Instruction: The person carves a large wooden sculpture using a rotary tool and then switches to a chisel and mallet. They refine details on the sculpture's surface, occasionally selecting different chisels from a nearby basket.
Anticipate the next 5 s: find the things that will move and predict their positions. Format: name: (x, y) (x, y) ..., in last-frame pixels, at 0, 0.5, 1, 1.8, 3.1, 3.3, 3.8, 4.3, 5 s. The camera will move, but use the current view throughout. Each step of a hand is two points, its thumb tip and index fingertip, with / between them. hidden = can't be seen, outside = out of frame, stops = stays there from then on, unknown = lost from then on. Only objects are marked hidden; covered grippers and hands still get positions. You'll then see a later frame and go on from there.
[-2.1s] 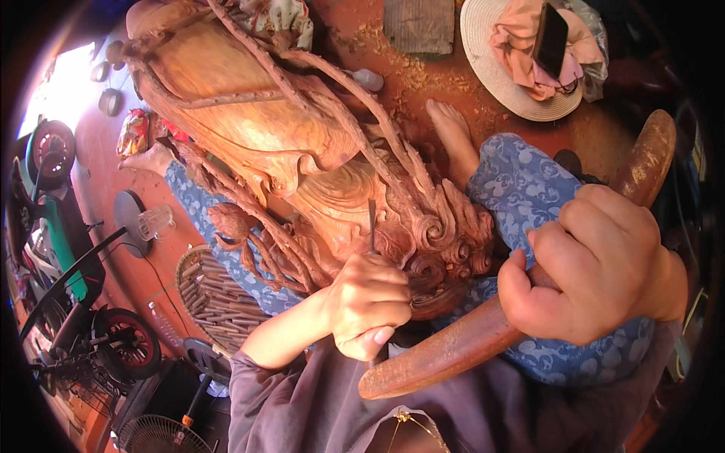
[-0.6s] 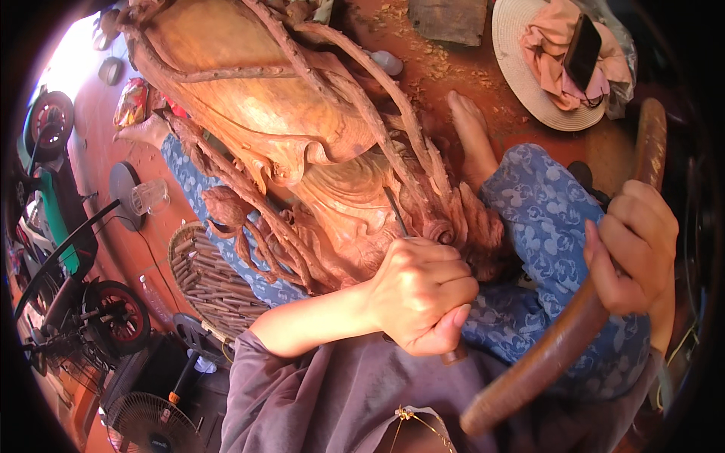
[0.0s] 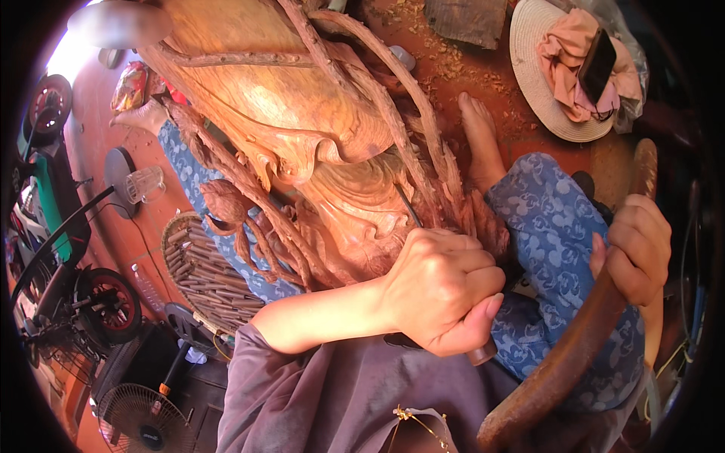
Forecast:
long wooden mallet: (606, 300) (600, 311) (596, 303) (613, 303) (613, 292) (615, 296) (615, 289) (620, 295) (629, 303)
narrow chisel with dark wooden handle: (438, 268) (428, 284) (428, 276) (456, 263) (457, 255) (454, 255) (453, 241) (458, 259) (456, 246)
left hand: (491, 310)/(481, 294) (465, 347)/(457, 327) (477, 321)/(467, 310) (501, 302)/(490, 294) (511, 289)/(498, 282) (510, 281)/(499, 274) (515, 274)/(498, 273) (516, 302)/(503, 291) (516, 266)/(506, 269)
right hand: (599, 230)/(617, 246) (589, 246)/(609, 255) (591, 243)/(609, 253) (607, 231)/(626, 250) (600, 225)/(622, 240) (603, 220)/(624, 239) (609, 221)/(628, 236) (602, 218)/(625, 230) (605, 231)/(632, 240)

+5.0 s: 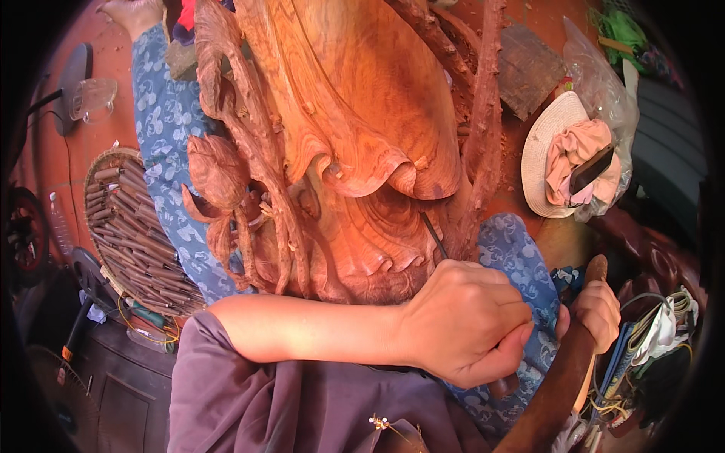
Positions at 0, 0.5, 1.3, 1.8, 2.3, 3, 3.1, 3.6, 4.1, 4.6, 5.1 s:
long wooden mallet: (570, 357) (574, 354) (575, 358) (578, 357) (569, 349) (547, 328) (540, 332) (562, 318) (505, 392) (495, 392) (506, 397)
narrow chisel with dark wooden handle: (462, 299) (465, 292) (455, 310) (462, 295) (462, 321) (373, 347) (321, 355) (151, 302) hidden hidden hidden
chisel with light brown wooden handle: hidden hidden hidden hidden hidden hidden hidden hidden hidden (131, 222) (367, 356)
left hand: (516, 328)/(503, 327) (518, 319)/(510, 318) (500, 360)/(489, 351) (504, 328)/(494, 326) (498, 399)/(477, 379) (408, 376)/(426, 352) (362, 388)/(391, 366) (148, 286)/(155, 293) (147, 212)/(139, 222) (136, 223)/(124, 217) (373, 414)/(387, 401)
right hand: (561, 303)/(581, 316) (570, 292)/(583, 305) (560, 299)/(582, 313) (573, 296)/(589, 309) (557, 293)/(577, 308) (513, 309)/(532, 300) (504, 309)/(522, 300) (560, 314)/(576, 302) (525, 392)/(519, 389) (506, 388)/(503, 392) (509, 391)/(515, 389)

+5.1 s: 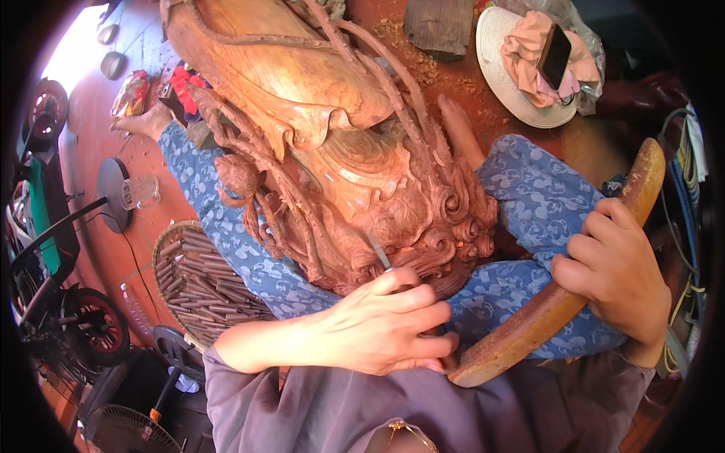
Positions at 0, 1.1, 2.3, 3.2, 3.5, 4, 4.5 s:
long wooden mallet: (572, 289) (577, 274) (569, 274) (480, 344) (420, 334) (443, 350) (455, 339)
chisel with light brown wooden handle: (406, 297) (418, 265) (322, 237) (328, 235) (327, 237) (329, 242) (325, 237)
left hand: (434, 363)/(443, 341) (459, 337)/(460, 314) (332, 247)/(318, 229) (339, 233)/(330, 221) (345, 229)/(335, 218) (344, 243)/(331, 230) (336, 233)/(326, 218)
right hand: (572, 280)/(576, 273) (575, 275)/(578, 259) (578, 264)/(578, 261) (509, 327)/(483, 305) (455, 337)/(383, 312) (484, 335)/(402, 334) (480, 317)/(408, 326)

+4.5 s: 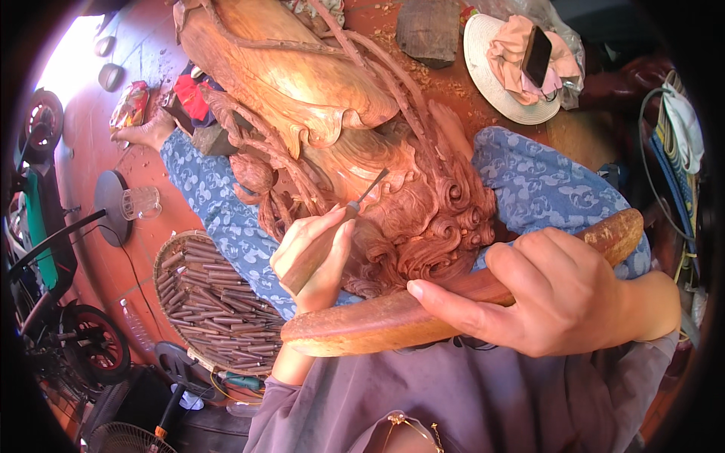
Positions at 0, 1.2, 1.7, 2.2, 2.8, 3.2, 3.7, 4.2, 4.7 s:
long wooden mallet: (470, 301) (486, 296) (527, 292) (532, 295) (517, 292) (492, 303) (500, 288) (497, 303) (503, 303)
chisel with light brown wooden handle: (336, 229) (351, 221) (316, 297) (385, 248) (353, 234) (352, 232) (371, 231) (362, 234) (371, 238)
left hand: (346, 225)/(338, 210) (358, 221)/(351, 204) (392, 298)/(351, 253) (411, 309)/(380, 293) (345, 277)/(332, 275) (345, 262)/(339, 272) (372, 268)/(364, 276) (359, 263)/(350, 276) (379, 265)/(365, 274)
right hand: (489, 282)/(428, 290) (489, 285)/(438, 278) (523, 276)/(506, 285) (523, 286)/(506, 292) (506, 287)/(485, 284) (497, 286)/(475, 277) (514, 276)/(493, 260) (505, 289)/(487, 274) (513, 277)/(500, 264)

